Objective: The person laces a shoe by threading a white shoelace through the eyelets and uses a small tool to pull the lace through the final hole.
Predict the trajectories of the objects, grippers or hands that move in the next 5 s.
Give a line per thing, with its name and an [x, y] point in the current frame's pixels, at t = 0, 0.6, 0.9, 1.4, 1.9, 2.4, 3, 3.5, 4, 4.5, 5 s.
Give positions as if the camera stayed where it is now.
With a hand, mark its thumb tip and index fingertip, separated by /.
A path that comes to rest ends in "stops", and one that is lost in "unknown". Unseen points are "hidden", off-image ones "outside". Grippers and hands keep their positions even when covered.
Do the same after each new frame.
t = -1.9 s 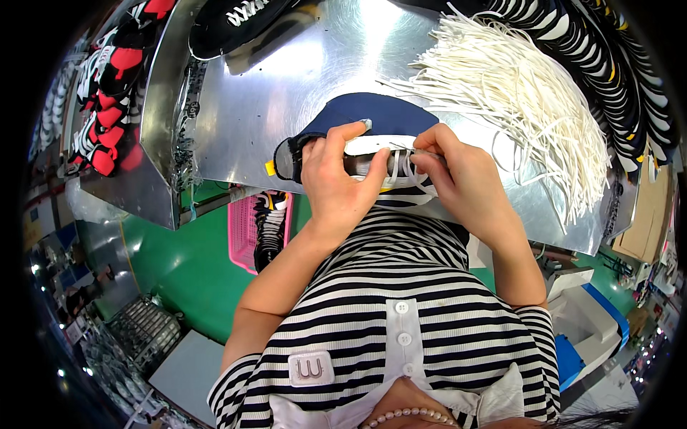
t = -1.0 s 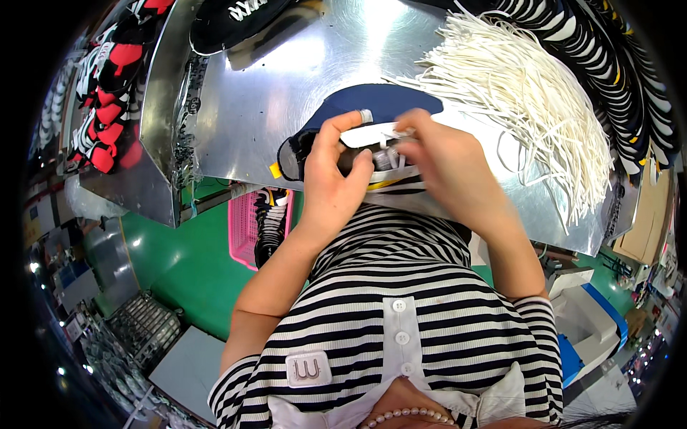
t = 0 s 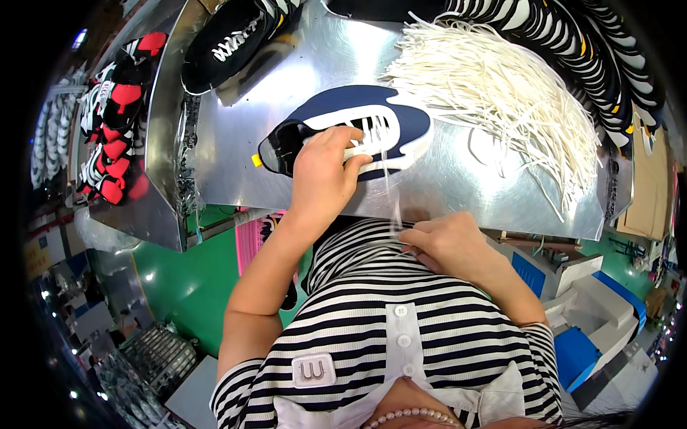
navy and white shoe upper: [349, 131] [352, 125] [346, 141] [346, 142] [352, 143] [339, 148] [338, 155] [340, 159] [331, 165] [326, 161] [327, 160]
white shoelace: [386, 166] [385, 170] [378, 144] [388, 143] [388, 146] [368, 175] [371, 191] [369, 161] [357, 166] stops
small lacing hook tool: [411, 246] [398, 232] [410, 145] [414, 155] [407, 176] [475, 165] [373, 155] [410, 133] [377, 131] [382, 144] [382, 154]
left hand: [366, 157]/[355, 138] [369, 160]/[361, 144] [365, 158]/[361, 150] [376, 169]/[359, 154] [375, 172]/[362, 161] [353, 183]/[350, 179] [358, 185]/[359, 179] [363, 189]/[359, 153] [341, 152]/[312, 123] [350, 156]/[326, 131] [347, 158]/[326, 131]
right hand: [417, 249]/[411, 243] [384, 235]/[382, 227] [390, 147]/[391, 136] [396, 152]/[404, 135] [401, 177]/[409, 166] [453, 169]/[463, 156] [367, 166]/[363, 155] [384, 139]/[383, 124] [357, 142]/[353, 133] [370, 149]/[373, 136] [371, 156]/[377, 147]

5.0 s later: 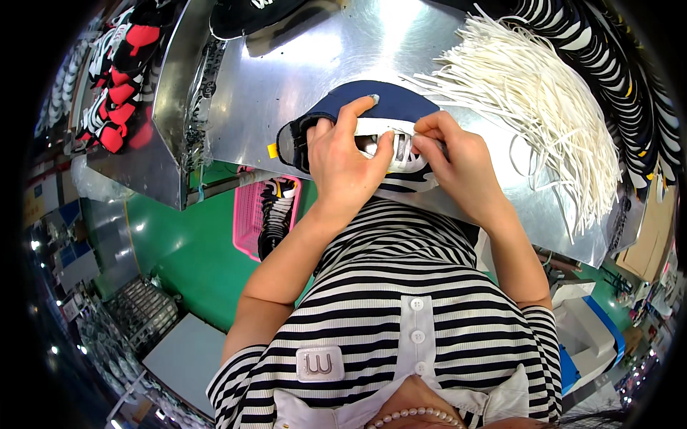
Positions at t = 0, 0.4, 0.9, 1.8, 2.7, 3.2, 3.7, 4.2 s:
navy and white shoe upper: [365, 134] [369, 131] [373, 137] [406, 125] [401, 129] [401, 124] [399, 119] [394, 122]
white shoelace: [401, 147] [395, 146] [422, 141] [462, 133] [436, 141] [446, 134] [445, 120] [449, 128]
small lacing hook tool: [427, 140] [379, 123] [430, 128] [425, 177] [429, 163] [441, 151] [434, 167] [442, 166]
left hand: [386, 137]/[371, 103] [373, 138]/[370, 108] [380, 139]/[368, 102] [401, 107]/[392, 88] [389, 164]/[390, 146] [402, 158]/[391, 139] [405, 159]/[400, 141] [392, 157]/[393, 138]
right hand: [416, 141]/[423, 132] [380, 135]/[388, 120] [421, 134]/[422, 122] [406, 182]/[405, 172] [413, 161]/[419, 157] [415, 145]/[421, 136] [425, 167]/[433, 163] [439, 172]/[441, 164]

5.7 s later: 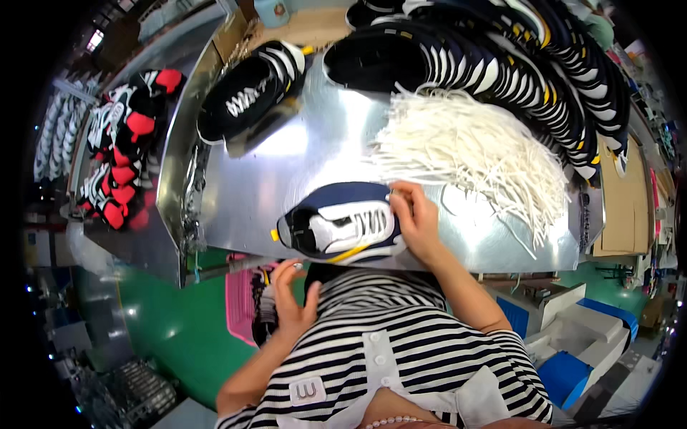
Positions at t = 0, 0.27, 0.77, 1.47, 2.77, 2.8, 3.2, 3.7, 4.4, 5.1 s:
navy and white shoe upper: [343, 223] [323, 231] [236, 100] [241, 103] stops
small lacing hook tool: [406, 202] [384, 201] [435, 180] [489, 94] [468, 164] [475, 195] [396, 221] [403, 217] [391, 224] [386, 217]
navy and white shoe upper: [374, 61] [374, 61] [374, 61] [383, 73] [349, 194] [347, 196] [334, 215] [347, 209] [343, 216] [341, 209]
white shoelace: hidden hidden hidden hidden [454, 162] [452, 201] [376, 223] [374, 230] [375, 238] [370, 234]
left hand: [320, 281]/[306, 262] [303, 262]/[303, 244] [268, 98]/[264, 84] [389, 55]/[390, 25] [379, 259]/[388, 240] [371, 245]/[376, 224] [346, 208]/[329, 208] [353, 206]/[370, 211] [361, 217]/[363, 210] [360, 212]/[363, 205]
right hand: [391, 198]/[393, 188] [372, 202]/[370, 193] [417, 172]/[418, 168] [478, 88]/[489, 78] [440, 165]/[444, 164] [446, 201]/[446, 199] [378, 226]/[375, 221] [383, 214]/[378, 218] [383, 227]/[385, 219] [386, 219]/[383, 214]

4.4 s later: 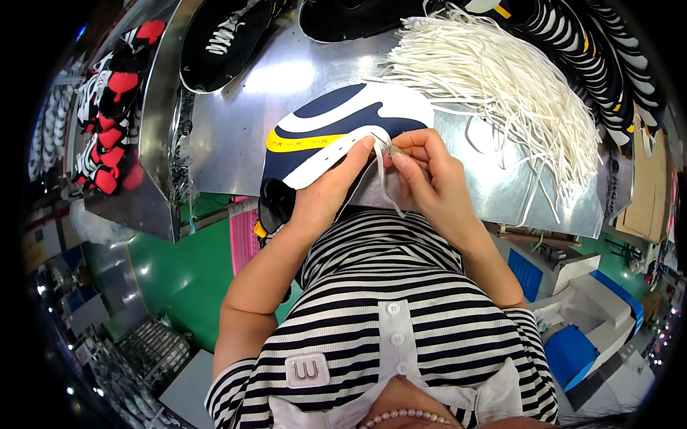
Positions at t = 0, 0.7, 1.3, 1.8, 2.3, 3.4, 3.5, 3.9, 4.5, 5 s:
small lacing hook tool: [404, 154] [397, 146] [423, 116] [442, 96] [383, 166] [398, 124] [400, 119] [402, 161] [401, 161] [423, 141]
navy and white shoe upper: [343, 145] [342, 134] [337, 150] [347, 127] [359, 85] [344, 145] [344, 143] [353, 143] [356, 139] [350, 139]
white shoelace: [383, 172] [377, 167] [391, 166] [402, 165] [352, 117] [395, 156] [394, 156] [389, 126] [388, 123] [371, 121]
left hand: [365, 145]/[369, 138] [365, 139]/[368, 132] [367, 158]/[369, 136] [354, 136]/[351, 134] [333, 127]/[326, 109] [377, 153]/[369, 146] [378, 152]/[368, 147] [374, 141]/[365, 138] [376, 144]/[369, 141] [363, 158]/[373, 143]
right hand: [393, 158]/[396, 148] [397, 148]/[393, 142] [373, 152]/[381, 132] [412, 101]/[420, 92] [370, 174]/[373, 170] [388, 132]/[385, 115] [389, 126]/[389, 106] [403, 167]/[409, 161] [401, 164]/[407, 160] [377, 146]/[387, 134]

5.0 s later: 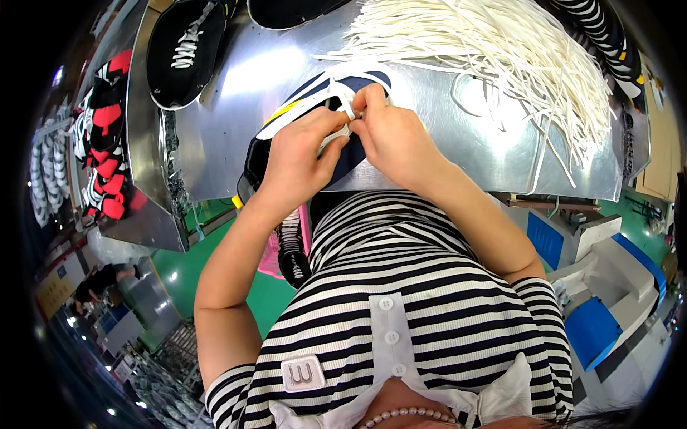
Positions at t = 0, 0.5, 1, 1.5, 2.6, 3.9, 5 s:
small lacing hook tool: [403, 114] [425, 89] [419, 96] [419, 92] [401, 87] [354, 103] [372, 78]
navy and white shoe upper: [320, 127] [312, 122] [318, 125] [316, 110] [316, 109] [321, 113] [323, 123]
white shoelace: [343, 102] [377, 165] [352, 162] [334, 135] [359, 125] [351, 126] [359, 134]
left hand: [341, 143]/[348, 126] [328, 139]/[332, 130] [312, 121]/[313, 113] [237, 119]/[233, 116] [314, 111]/[308, 108] [326, 109]/[335, 115] [328, 126]/[331, 117]
right hand: [356, 127]/[364, 112] [390, 109]/[406, 76] [382, 108]/[402, 85] [383, 108]/[399, 84] [370, 88]/[368, 86] [358, 108]/[368, 105] [358, 83]/[363, 78]

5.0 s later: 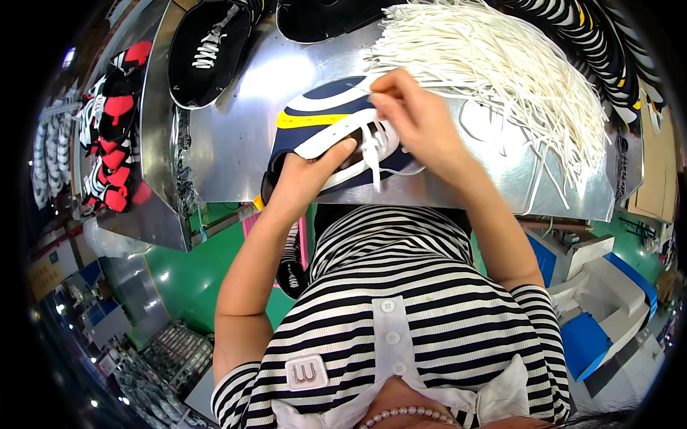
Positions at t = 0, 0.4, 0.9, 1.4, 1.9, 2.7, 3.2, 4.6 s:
small lacing hook tool: [389, 99] [364, 102] [363, 90] [387, 125] [369, 166] [353, 155] [351, 157] [374, 131]
navy and white shoe upper: [338, 137] [333, 142] [335, 152] [330, 151] [332, 147] [327, 147] [336, 153] [345, 173]
white shoelace: [372, 150] [369, 152] [258, 166] [356, 145] [350, 138] [342, 136] [341, 165] [363, 169]
left hand: [344, 140]/[346, 132] [350, 131]/[344, 118] [115, 286]/[117, 277] [348, 173]/[335, 176] [345, 166]/[323, 158] [346, 173]/[340, 158] [352, 185]/[343, 177] [360, 205]/[345, 172]
right hand: [376, 103]/[380, 98] [363, 104]/[362, 98] [366, 98]/[369, 94] [382, 126]/[377, 114] [371, 169]/[374, 157] [350, 161]/[360, 147] [358, 168]/[350, 160] [376, 129]/[363, 113]

